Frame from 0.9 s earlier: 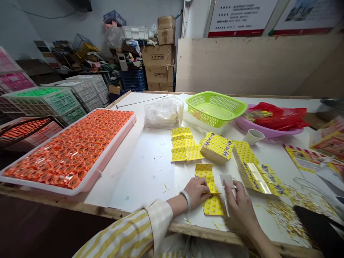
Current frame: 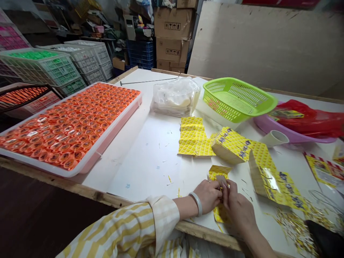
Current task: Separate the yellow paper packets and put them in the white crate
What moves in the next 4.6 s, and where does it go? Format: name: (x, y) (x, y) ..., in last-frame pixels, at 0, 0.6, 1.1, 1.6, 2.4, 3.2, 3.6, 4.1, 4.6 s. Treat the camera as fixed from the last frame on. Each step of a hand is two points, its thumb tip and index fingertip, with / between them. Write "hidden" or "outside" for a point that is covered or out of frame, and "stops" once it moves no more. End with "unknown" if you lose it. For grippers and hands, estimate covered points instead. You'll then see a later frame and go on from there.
yellow paper packet sheets: (221, 193) (224, 195) (225, 201) (224, 201) (226, 209) (228, 207) stops
left hand: (221, 200)/(220, 199) (223, 188)/(219, 173) (224, 192)/(223, 191) (224, 192)/(222, 189) (223, 190)/(226, 192) (221, 202)/(228, 196) (221, 205)/(229, 197) (221, 204)/(226, 197) (225, 203)/(225, 197)
right hand: (224, 188)/(226, 184) (229, 189)/(232, 187) (232, 190)/(236, 193) (230, 190)/(232, 196) (228, 194)/(235, 194) (232, 209)/(236, 204) (232, 218)/(231, 227) (228, 220)/(224, 219) (240, 222)/(238, 229)

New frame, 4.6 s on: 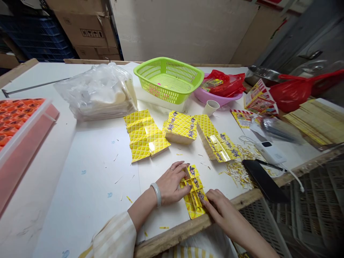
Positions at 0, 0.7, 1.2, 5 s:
yellow paper packet sheets: (194, 190) (193, 191) (194, 191) (233, 221)
left hand: (190, 190)/(189, 182) (192, 197)/(191, 180) (190, 194)/(192, 187) unknown
right hand: (205, 199)/(206, 204) (203, 199)/(194, 191) (200, 193)/(194, 190) (228, 220)/(230, 218)

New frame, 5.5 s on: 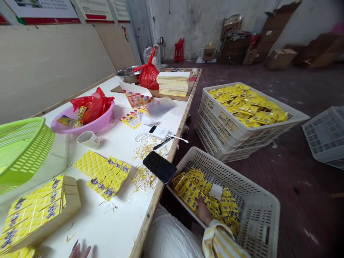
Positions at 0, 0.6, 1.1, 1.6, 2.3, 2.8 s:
yellow paper packet sheets: (110, 178) (110, 178) (110, 178) (91, 187) outside outside
right hand: (192, 200)/(193, 198) (206, 169)/(207, 166) (111, 168)/(118, 157) (94, 175)/(102, 177) outside/(60, 241) outside/(65, 248)

